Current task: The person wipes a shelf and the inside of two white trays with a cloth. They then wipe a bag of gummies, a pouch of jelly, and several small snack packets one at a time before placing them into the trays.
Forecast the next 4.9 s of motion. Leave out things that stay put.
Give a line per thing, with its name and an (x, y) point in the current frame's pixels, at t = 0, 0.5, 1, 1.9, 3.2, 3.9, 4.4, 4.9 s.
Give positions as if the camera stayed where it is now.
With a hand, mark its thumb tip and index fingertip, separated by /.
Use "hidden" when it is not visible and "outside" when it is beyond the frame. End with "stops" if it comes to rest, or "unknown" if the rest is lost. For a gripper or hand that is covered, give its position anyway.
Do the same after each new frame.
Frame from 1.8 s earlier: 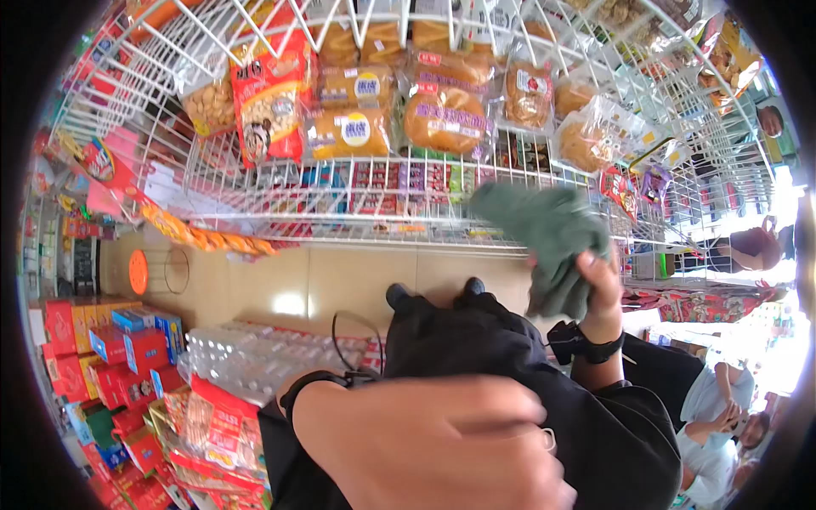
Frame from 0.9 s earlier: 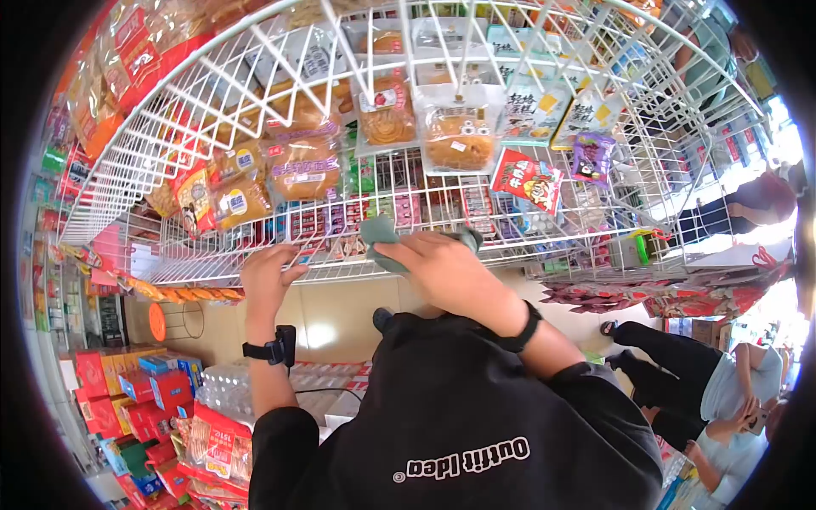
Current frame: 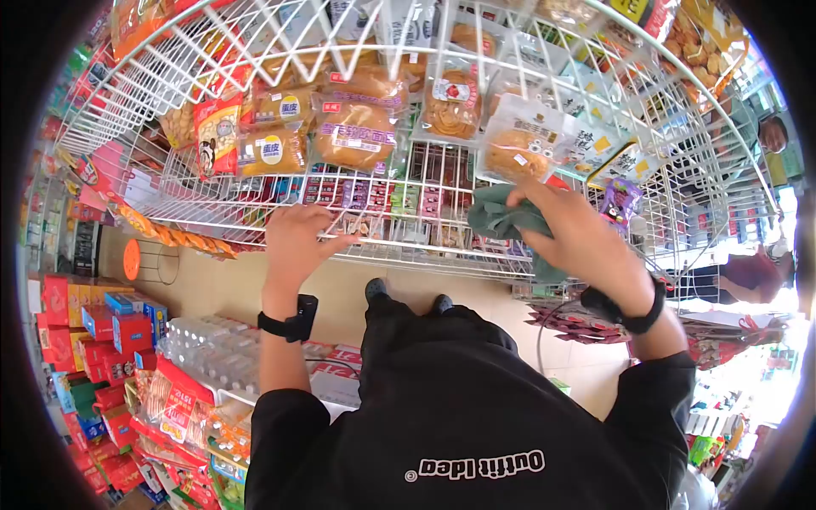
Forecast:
green cleaning cloth: (513, 223) (445, 220) (429, 187) (427, 215) (546, 347) (473, 424) (449, 500) outside
left hand: (347, 236)/(326, 221) (357, 241)/(317, 227) (357, 240)/(317, 224) (354, 243)/(319, 225) (541, 334)/(551, 327) (455, 419)/(486, 424) (455, 488)/(466, 491) (467, 459)/(473, 467)
right hand: (529, 229)/(517, 198) (483, 240)/(455, 234) (453, 208)/(426, 191) (448, 224)/(430, 215) (551, 368)/(567, 348) (473, 440)/(487, 438) (437, 509)/(448, 506) outside

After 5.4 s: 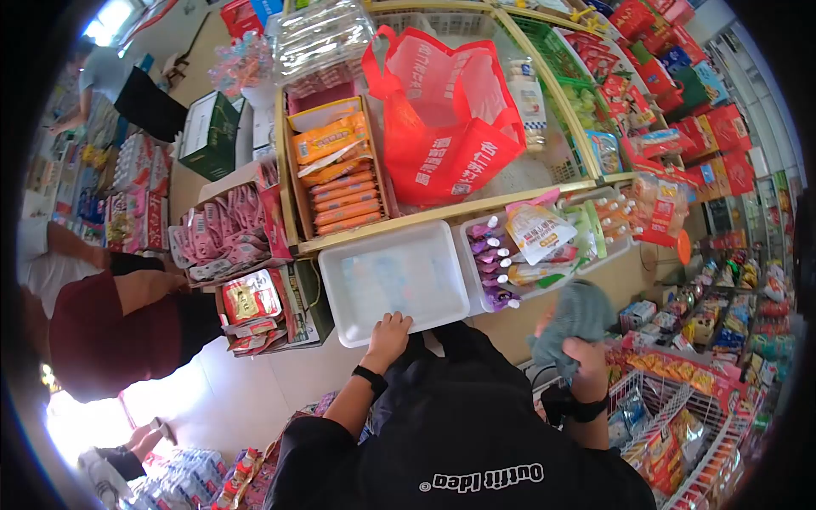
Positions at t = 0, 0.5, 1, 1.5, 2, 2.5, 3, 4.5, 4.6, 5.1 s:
green cleaning cloth: (571, 325) (486, 301) (455, 260) (459, 280) (457, 263) (457, 264) (471, 347) (347, 273) (350, 289) (389, 321)
left hand: (406, 332)/(409, 320) (408, 322)/(401, 276) (415, 323)/(396, 273) (414, 323)/(396, 274) (413, 321)/(396, 273) (413, 322)/(396, 273) (413, 323)/(396, 273) (377, 334)/(345, 305) (375, 332)/(345, 305) (373, 329)/(352, 326)
right hand: (568, 338)/(553, 302) (478, 313)/(481, 302) (454, 275)/(459, 254) (458, 284)/(462, 275) (457, 267)/(459, 257) (451, 274)/(457, 257) (469, 357)/(469, 343) (360, 279)/(350, 270) (363, 293)/(352, 285) (402, 320)/(395, 323)

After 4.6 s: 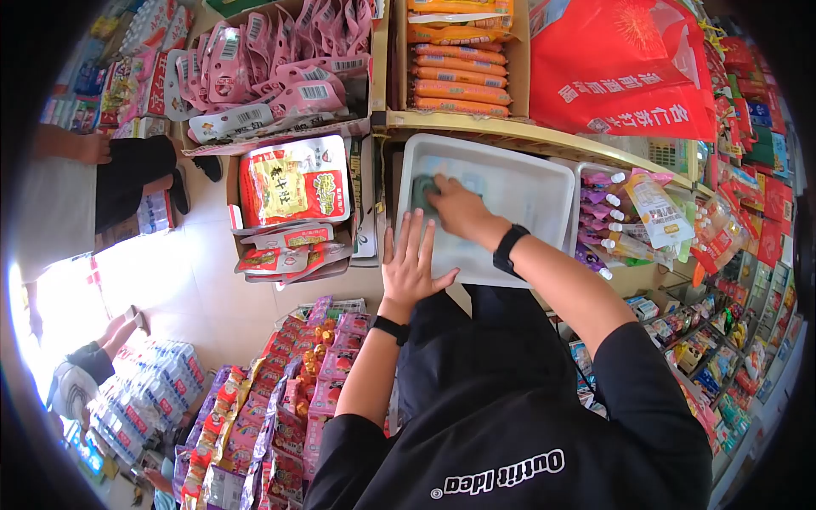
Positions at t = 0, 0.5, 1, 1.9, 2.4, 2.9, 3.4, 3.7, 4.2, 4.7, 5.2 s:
green cleaning cloth: (426, 194) (463, 247) (431, 237) (493, 237) (420, 191) (506, 230) (533, 233) (610, 465) (582, 269) (460, 202) (664, 436)
left hand: (459, 264)/(427, 217) (453, 259)/(422, 246) (455, 260)/(428, 250) (465, 277)/(427, 260) (468, 276)/(431, 260) (469, 274)/(431, 261) (465, 266)/(431, 253) (464, 267)/(431, 253) (544, 295)/(541, 269) (579, 240)/(559, 222) (730, 443)/(738, 431)
right hand: (444, 203)/(431, 189) (482, 252)/(471, 252) (449, 244)/(443, 241) (503, 241)/(498, 240) (433, 201)/(428, 195) (503, 247)/(509, 233) (570, 241)/(546, 223) (643, 499)/(655, 474) (650, 343)/(657, 323) (653, 325)/(647, 313) (691, 423)/(713, 389)

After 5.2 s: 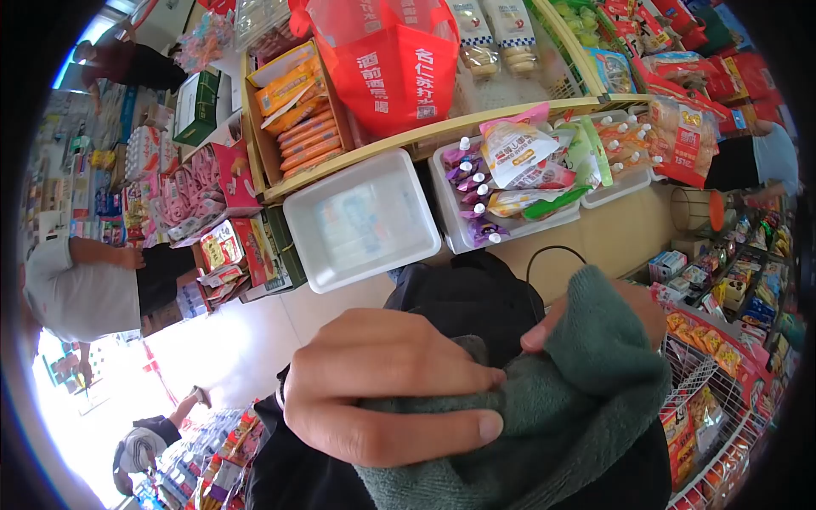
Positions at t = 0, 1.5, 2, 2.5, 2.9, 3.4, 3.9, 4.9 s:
green cleaning cloth: (535, 414) (321, 154) (321, 154) (321, 154) (321, 154) (321, 154) (302, 167) (349, 220)
white and yellow bag of gummies: (516, 150) (516, 157) (510, 164) (487, 176) (464, 193) (371, 244) (337, 272) (385, 236)
left hand: (459, 435)/(482, 413) (366, 259)/(351, 228) (439, 200)/(437, 151) (491, 232)/(487, 197) (462, 245)/(458, 210) (365, 263)/(361, 250) (317, 292)/(322, 287) (383, 281)/(365, 228)
right hand: (531, 392)/(514, 328) (541, 180)/(533, 154) (543, 89)/(551, 93) (494, 124)/(500, 111) (475, 148)/(482, 141) (474, 233)/(467, 215) (293, 169)/(311, 139) (356, 204)/(350, 178)

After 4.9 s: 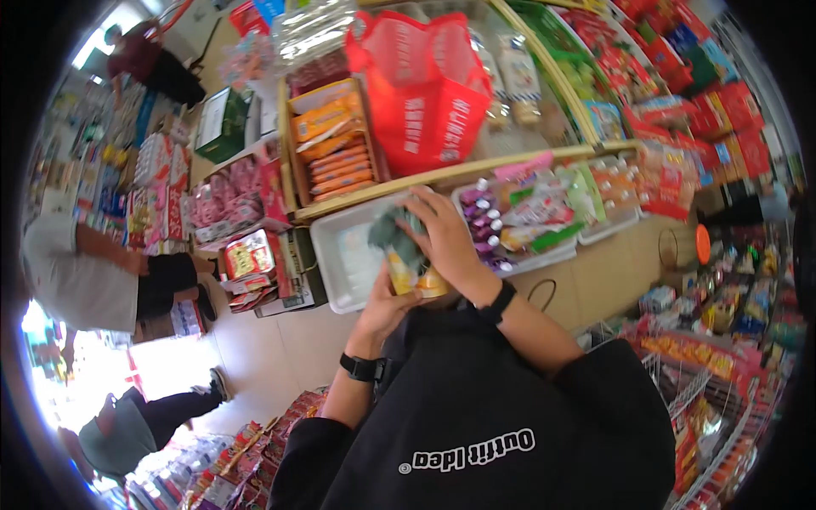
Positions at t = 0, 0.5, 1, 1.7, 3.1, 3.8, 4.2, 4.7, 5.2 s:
green cleaning cloth: (398, 235) (479, 257) (482, 255) (585, 389) (448, 286) (405, 220) (385, 247) (372, 254) (376, 267)
white and yellow bag of gummies: (411, 261) (416, 231) (447, 199) (405, 225) (411, 220) (373, 188) (372, 218) (367, 230) (367, 236)
left hand: (421, 292)/(405, 246) (411, 248)/(412, 233) (441, 227)/(457, 210) (395, 249)/(406, 229) (383, 218)/(407, 207) (356, 234)/(369, 201) (330, 237)/(360, 211) (338, 239)/(359, 222) (334, 232)/(362, 217)
right hand: (406, 221)/(406, 198) (472, 244)/(470, 215) (478, 252)/(473, 216) (599, 426)/(595, 373) (456, 279)/(440, 258) (400, 254)/(400, 206) (397, 279)/(369, 258) (390, 278)/(362, 267) (399, 291)/(368, 279)

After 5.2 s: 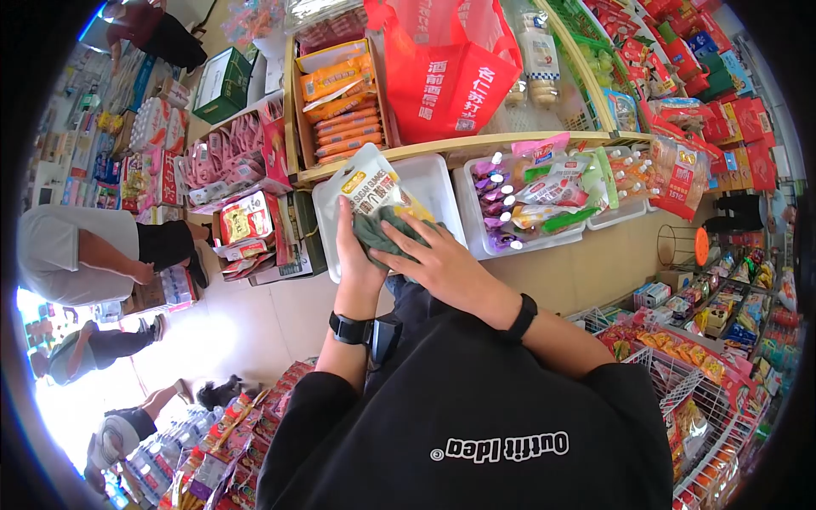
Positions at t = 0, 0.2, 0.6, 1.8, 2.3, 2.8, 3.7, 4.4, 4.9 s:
green cleaning cloth: (386, 235) (432, 238) (406, 184) (443, 218) (495, 173) (525, 197) (472, 220) (568, 219) (582, 256)
white and yellow bag of gummies: (377, 200) (367, 198) (406, 233) (432, 263) (429, 264) (418, 275) (433, 274) (408, 265) (406, 201)
left hand: (342, 194)/(373, 180) (328, 188)/(359, 173) (373, 210)/(392, 199) (431, 241)/(428, 242) (422, 238)/(424, 235) (404, 245)/(410, 239) (428, 243)/(429, 239) (387, 234)/(398, 227) (385, 195)/(386, 183)
right hand: (410, 262)/(377, 248) (459, 255)/(425, 232) (435, 207)/(408, 176) (444, 235)/(434, 204) (501, 182)/(494, 146) (522, 192)/(525, 165) (490, 240)/(473, 190) (605, 186)/(593, 175) (602, 252)/(604, 232)

